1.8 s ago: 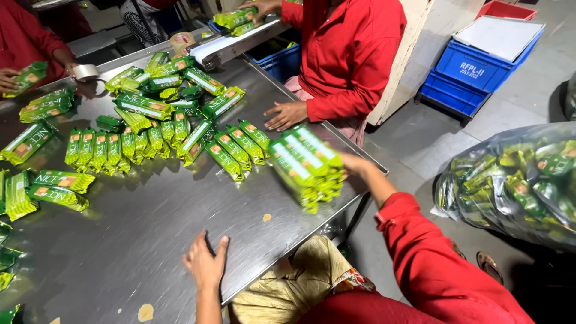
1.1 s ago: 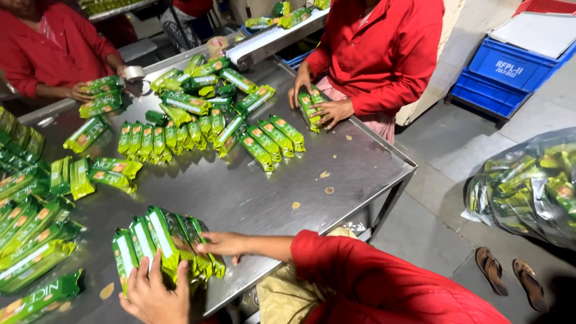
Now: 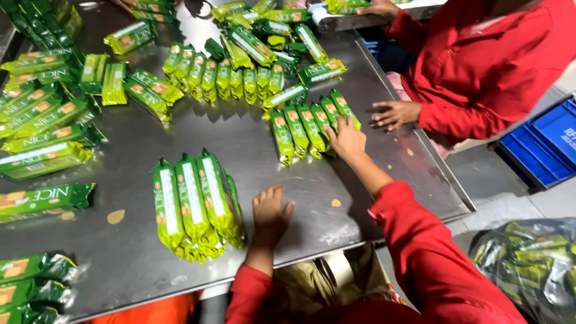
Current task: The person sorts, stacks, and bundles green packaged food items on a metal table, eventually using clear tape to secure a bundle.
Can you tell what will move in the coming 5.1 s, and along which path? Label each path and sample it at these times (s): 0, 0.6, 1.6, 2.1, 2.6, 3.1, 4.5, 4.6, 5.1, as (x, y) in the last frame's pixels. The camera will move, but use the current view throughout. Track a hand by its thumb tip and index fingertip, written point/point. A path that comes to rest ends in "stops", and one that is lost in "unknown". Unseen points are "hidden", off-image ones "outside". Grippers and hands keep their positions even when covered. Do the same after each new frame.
bundle of green biscuit packets: (335, 117) (349, 137) (352, 209) (344, 202) (345, 220) (345, 220) (338, 229) (336, 222) (324, 216)
roll of clear tape: (337, 269) (337, 269) (337, 269) (337, 269) (348, 276) (344, 296) (351, 275) (351, 275) (345, 250)
left hand: (292, 204)/(282, 187) (293, 204)/(280, 182) (333, 243)/(303, 189) (334, 232)/(299, 183) (335, 273)/(333, 264) (335, 268)/(338, 261) (340, 215)/(324, 192) (339, 208)/(320, 191) (288, 190)/(295, 195)
right hand: (326, 128)/(339, 117) (335, 133)/(360, 120) (380, 175)/(363, 168) (360, 173)/(354, 167) (350, 273)/(348, 270) (345, 304)/(349, 294) (340, 207)/(343, 205) (352, 237)/(355, 236) (335, 229)/(331, 233)

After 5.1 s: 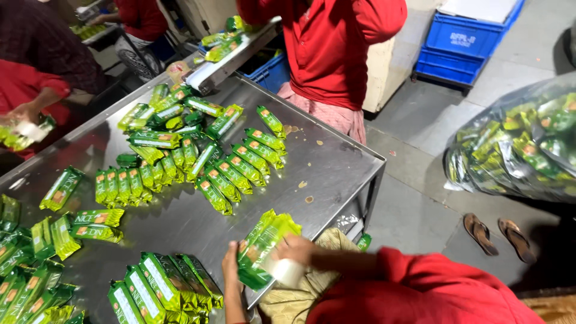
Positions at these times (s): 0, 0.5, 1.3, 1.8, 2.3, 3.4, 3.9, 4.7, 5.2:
bundle of green biscuit packets: (265, 248) (267, 239) (271, 238) (273, 245) (268, 232) (330, 178) (343, 164) stops
bundle of green biscuit packets: hidden hidden hidden hidden hidden (265, 146) (255, 142) (282, 183) (262, 254)
roll of clear tape: (286, 269) (237, 218) (278, 246) (312, 281) (302, 281) stops
left hand: (232, 243)/(244, 241) (279, 271)/(271, 254) (280, 269)/(247, 237) (286, 278)/(257, 246) (285, 251)/(257, 223) (253, 277)/(232, 269) (250, 270)/(233, 266) (252, 274)/(231, 266) (271, 280)/(231, 253)
right hand: (275, 254)/(278, 258) (230, 216)/(237, 209) (273, 243)/(271, 246) (329, 279)/(333, 279) (301, 263)/(299, 261) (315, 199)/(324, 164) (265, 154)/(282, 135) (279, 193)/(282, 163) (260, 260)/(246, 235)

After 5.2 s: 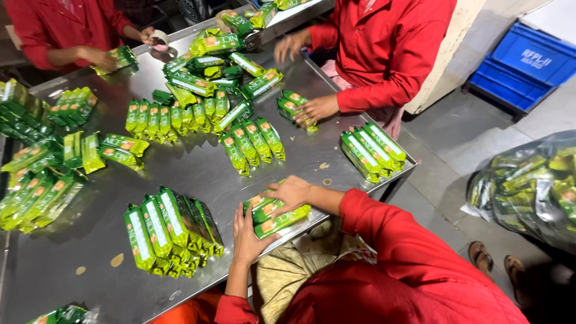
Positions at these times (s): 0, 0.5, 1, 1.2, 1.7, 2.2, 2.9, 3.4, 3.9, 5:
bundle of green biscuit packets: (276, 212) (273, 204) (267, 205) (267, 205) (267, 205) (267, 205) (270, 212) (275, 203) (267, 220) (268, 197)
roll of clear tape: (304, 247) (304, 247) (304, 247) (296, 242) (306, 269) (298, 233) (296, 248) (293, 239) (242, 194) (306, 250)
left hand: (280, 236)/(248, 203) (282, 230)/(243, 200) (275, 240)/(251, 223) (284, 250)/(278, 245) (296, 246)/(301, 243) (301, 244)/(283, 232) (273, 206)/(255, 193) (250, 189)/(253, 193) (291, 235)/(294, 218) (274, 222)/(245, 191)
right hand: (273, 216)/(263, 191) (287, 182)/(285, 174) (305, 184)/(304, 179) (305, 232)/(308, 228) (311, 277)/(319, 270) (280, 205)/(281, 202) (260, 184)/(259, 179) (294, 224)/(291, 227) (236, 171)/(241, 169) (295, 249)/(301, 238)

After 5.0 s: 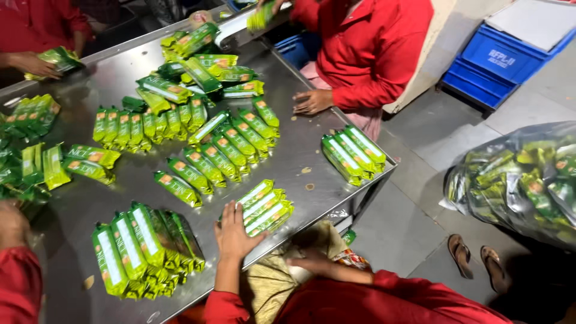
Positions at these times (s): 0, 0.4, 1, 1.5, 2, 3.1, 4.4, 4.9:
bundle of green biscuit packets: (261, 210) (257, 220) (250, 219) (249, 217) (285, 156) (324, 126) (361, 144) (361, 144)
bundle of green biscuit packets: hidden hidden hidden hidden (243, 131) (243, 131) (270, 184) (257, 214)
roll of clear tape: (300, 266) (300, 266) (272, 257) stops
left hand: (268, 236)/(238, 204) (271, 239)/(248, 208) (261, 247)/(246, 212) (234, 250)/(212, 234) (230, 245)/(212, 233) (234, 246)/(224, 240) (247, 239)/(218, 222) (252, 244)/(213, 207)
right hand: (289, 262)/(295, 250) (309, 257)/(305, 253) (272, 242)/(271, 239) (265, 239)/(236, 199) (293, 171)/(295, 151) (315, 152)/(331, 109) (268, 195)/(263, 168) (286, 179)/(281, 176)

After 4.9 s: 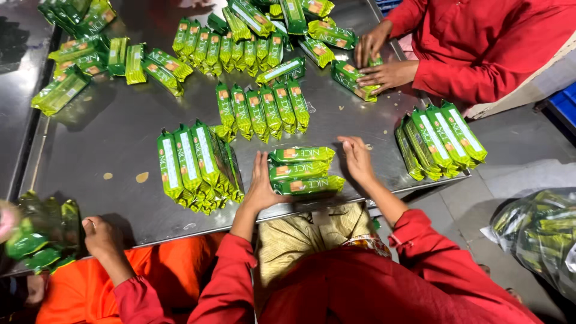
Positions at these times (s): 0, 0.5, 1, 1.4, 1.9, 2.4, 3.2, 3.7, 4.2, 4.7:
bundle of green biscuit packets: (304, 171) (307, 177) (308, 173) (308, 173) (308, 173) (287, 179) (300, 186) (303, 167) (308, 171) (309, 166)
roll of clear tape: (321, 219) (321, 219) (321, 219) (330, 237) (327, 236) (317, 221) (334, 226) (294, 127) (296, 131) (324, 235)
left hand: (293, 199)/(263, 152) (313, 208)/(274, 167) (315, 230)/(303, 215) (328, 217)/(329, 215) (328, 228)/(324, 214) (291, 213)/(288, 207) (289, 165)/(288, 170) (311, 208)/(315, 188) (308, 200)/(288, 158) (300, 195)/(288, 152)
right hand: (342, 144)/(337, 140) (325, 150)/(319, 148) (357, 206)/(355, 208) (335, 238)/(342, 234) (324, 207)/(322, 203) (276, 159)/(280, 156) (312, 213)/(306, 213) (278, 122)/(284, 112) (281, 125)/(282, 129) (321, 236)/(319, 234)

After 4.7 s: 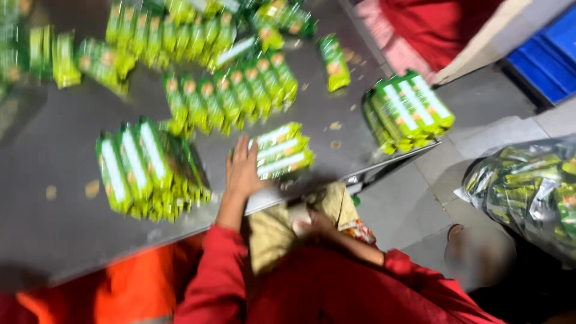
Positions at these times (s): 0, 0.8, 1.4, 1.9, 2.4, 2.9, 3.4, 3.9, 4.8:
bundle of green biscuit packets: (277, 153) (261, 157) (259, 160) (275, 163) (416, 79) stops
left hand: (272, 183)/(254, 141) (271, 183)/(255, 147) (255, 191)/(237, 169) (254, 191)/(227, 168) (248, 190)/(227, 172) (227, 193)/(207, 179) (228, 190)/(209, 178) (234, 191)/(218, 177) (111, 185)/(110, 176)
right hand: (299, 220)/(297, 219) (280, 189)/(278, 186) (251, 173)/(251, 134) (277, 191)/(265, 136) (381, 102)/(426, 59) (381, 100)/(426, 64) (382, 97)/(426, 64) (378, 98)/(423, 63) (377, 96)/(420, 62)

